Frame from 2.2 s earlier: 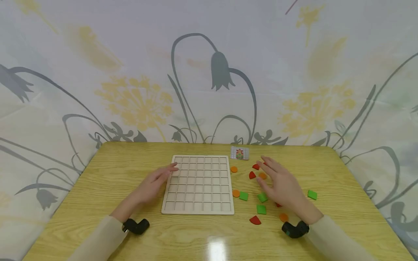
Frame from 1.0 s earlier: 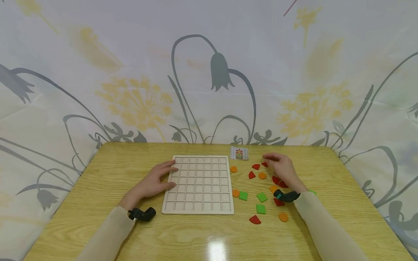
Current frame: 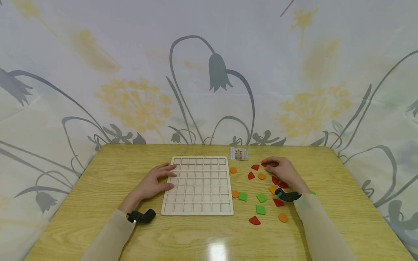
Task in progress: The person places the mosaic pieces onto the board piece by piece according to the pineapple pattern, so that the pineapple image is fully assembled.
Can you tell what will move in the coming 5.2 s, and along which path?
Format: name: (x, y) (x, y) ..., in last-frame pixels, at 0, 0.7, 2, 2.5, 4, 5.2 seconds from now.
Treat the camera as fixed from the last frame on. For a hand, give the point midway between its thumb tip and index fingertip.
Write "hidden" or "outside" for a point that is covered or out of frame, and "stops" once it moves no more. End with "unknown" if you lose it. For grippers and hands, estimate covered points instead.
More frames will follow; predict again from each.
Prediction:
red triangle piece: (264, 165) (257, 160) (201, 166) stops
right hand: (264, 165) (256, 161) (200, 169) (201, 167) (202, 166) (253, 162)

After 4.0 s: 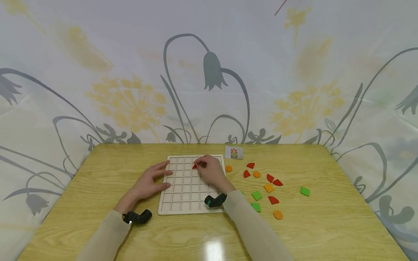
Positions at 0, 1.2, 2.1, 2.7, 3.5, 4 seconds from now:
orange square piece: (269, 188) (269, 188) (269, 188) (266, 186) (249, 172) (216, 172)
right hand: (198, 165) (248, 161) (269, 187) (267, 186) (248, 172) (216, 172)

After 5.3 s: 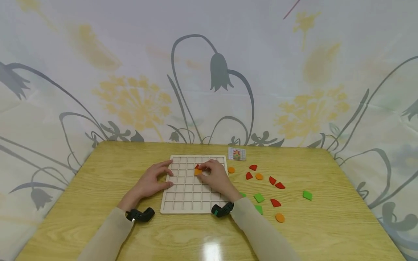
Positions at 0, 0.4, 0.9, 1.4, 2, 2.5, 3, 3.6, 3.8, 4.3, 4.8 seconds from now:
red quarter-circle piece: (253, 167) (253, 167) (253, 167) (253, 167) (253, 167) (253, 167) (253, 167) (253, 168) (253, 167) (258, 165) (241, 162)
right hand: (200, 172) (200, 172) (199, 173) (200, 173) (205, 167) (240, 160) (259, 167) (255, 166) (255, 167) (258, 165) (240, 162)

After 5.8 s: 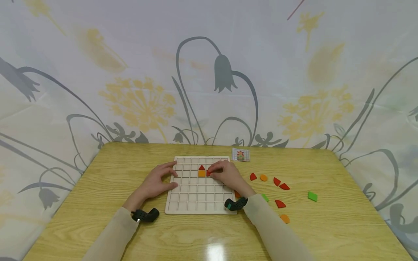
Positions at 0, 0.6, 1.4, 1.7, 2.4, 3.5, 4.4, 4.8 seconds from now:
red quarter-circle piece: (253, 177) (253, 177) (253, 177) (253, 177) (253, 173) (238, 163) (199, 167) (194, 172)
right hand: (210, 173) (215, 169) (250, 170) (252, 173) (252, 173) (238, 161) (202, 165) (195, 167)

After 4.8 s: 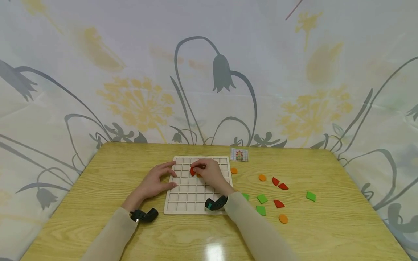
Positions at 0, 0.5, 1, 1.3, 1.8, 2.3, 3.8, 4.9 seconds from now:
orange circle piece: (234, 170) (234, 170) (234, 170) (234, 170) (234, 170) (234, 170) (238, 168) (202, 177)
right hand: (194, 167) (194, 168) (194, 169) (194, 168) (208, 162) (239, 164) (238, 168) (204, 178)

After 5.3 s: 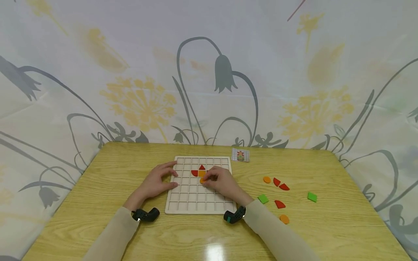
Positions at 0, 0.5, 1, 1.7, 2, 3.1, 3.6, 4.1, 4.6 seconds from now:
red quarter-circle piece: (284, 187) (284, 187) (284, 187) hidden hidden (283, 185) (288, 180) (265, 179) (231, 178)
right hand: (205, 182) (204, 182) (206, 179) (252, 168) (271, 173) (281, 182) (284, 179) (264, 178) (232, 178)

